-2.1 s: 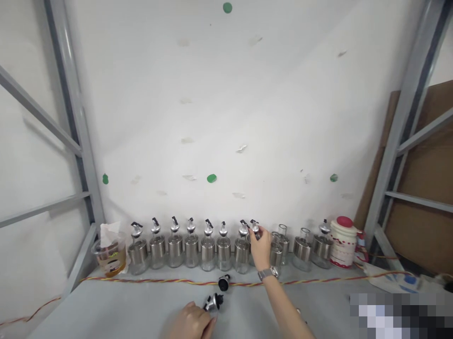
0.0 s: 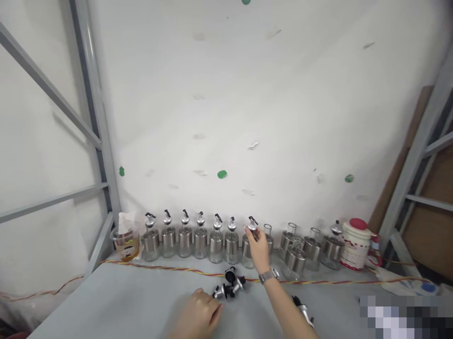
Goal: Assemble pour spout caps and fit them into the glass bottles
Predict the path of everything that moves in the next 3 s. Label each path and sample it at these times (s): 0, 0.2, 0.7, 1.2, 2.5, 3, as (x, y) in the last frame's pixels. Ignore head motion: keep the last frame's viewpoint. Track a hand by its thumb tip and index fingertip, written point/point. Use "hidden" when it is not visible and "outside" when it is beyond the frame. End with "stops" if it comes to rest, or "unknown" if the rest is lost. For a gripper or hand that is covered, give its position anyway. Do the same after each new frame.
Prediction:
silver and black pour spout cap: (253, 224) (254, 224) (250, 225) (258, 230) (233, 285) (233, 285)
right hand: (248, 228)/(250, 226) (248, 226)/(251, 225) (248, 228)/(252, 222) (256, 236)/(258, 228) (232, 227)/(234, 225) (232, 224)/(233, 222)

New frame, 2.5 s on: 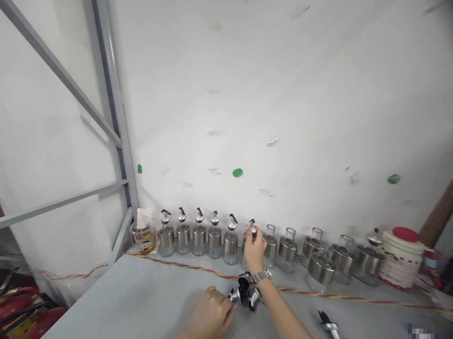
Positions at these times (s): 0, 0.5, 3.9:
silver and black pour spout cap: (253, 227) (251, 224) (250, 272)
left hand: (230, 306)/(229, 314) (231, 306)/(229, 314) (242, 319)/(242, 306)
right hand: (248, 229)/(250, 227) (247, 226)/(249, 223) (364, 237)/(372, 229)

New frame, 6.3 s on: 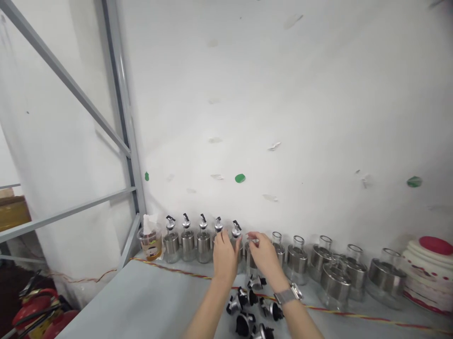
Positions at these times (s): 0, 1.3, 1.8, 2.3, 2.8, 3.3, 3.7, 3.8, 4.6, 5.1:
silver and black pour spout cap: (236, 229) (249, 223) (250, 262) hidden hidden hidden (232, 278) stops
silver and black pour spout cap: (219, 225) (219, 225) (219, 225) (219, 225) (218, 225) (219, 225) (219, 227) (219, 226) (224, 231) (248, 280)
left hand: (237, 238)/(228, 229) (237, 246)/(236, 239) (220, 238)/(218, 229) (220, 228)/(217, 222) (220, 231)/(220, 225) (225, 231)/(218, 223) (223, 228)/(220, 225) (223, 228)/(219, 225) (227, 237)/(220, 227) (244, 273)/(243, 254)
right hand: (254, 242)/(247, 235) (240, 223)/(242, 233) (253, 270)/(253, 266) unknown

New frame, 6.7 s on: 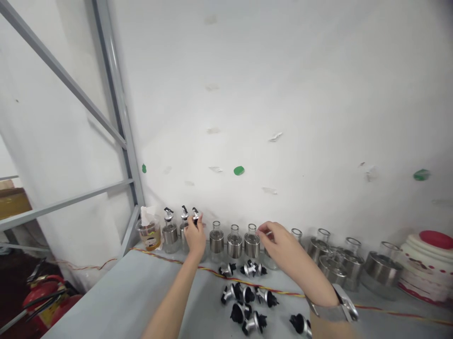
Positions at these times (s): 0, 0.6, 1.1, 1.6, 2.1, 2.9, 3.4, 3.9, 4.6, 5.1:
silver and black pour spout cap: (196, 216) (244, 271) (248, 274) (248, 274) (248, 274) (248, 274) (248, 274) (248, 274) (248, 274) hidden
silver and black pour spout cap: (185, 213) (185, 213) (184, 214) (184, 214) (182, 217) (238, 280) (238, 280) (238, 280) (238, 280) hidden
silver and black pour spout cap: (168, 215) (168, 215) (168, 215) (168, 215) (168, 215) (168, 215) (168, 215) (167, 216) (179, 219) (242, 284)
left hand: (201, 217)/(199, 215) (254, 281)/(247, 256) (189, 220)/(181, 214) (187, 215)/(186, 214) (187, 215)/(181, 217) (200, 243)/(195, 231) (170, 219)/(167, 215) (172, 217)/(168, 216) (185, 225)/(179, 217) (243, 277)/(243, 291)

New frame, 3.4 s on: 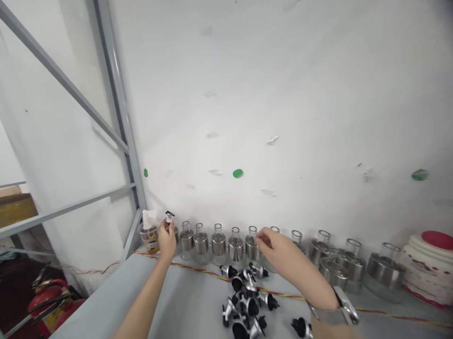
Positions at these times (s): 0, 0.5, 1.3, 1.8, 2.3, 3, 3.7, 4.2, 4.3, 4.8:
silver and black pour spout cap: (302, 328) (302, 328) (302, 328) (302, 328) (302, 328) (282, 311) (263, 311) (260, 311) (260, 311) (264, 313)
silver and black pour spout cap: (169, 218) (168, 219) (180, 222) (242, 287) hidden hidden hidden hidden hidden hidden
left hand: (172, 222)/(169, 218) (173, 220)/(170, 219) (186, 228)/(180, 220) (243, 279)/(244, 293) (255, 306)/(256, 289) (256, 317)/(253, 285) (262, 328)/(262, 297) (259, 329)/(259, 300) (261, 331)/(260, 302) (271, 332)/(266, 305)

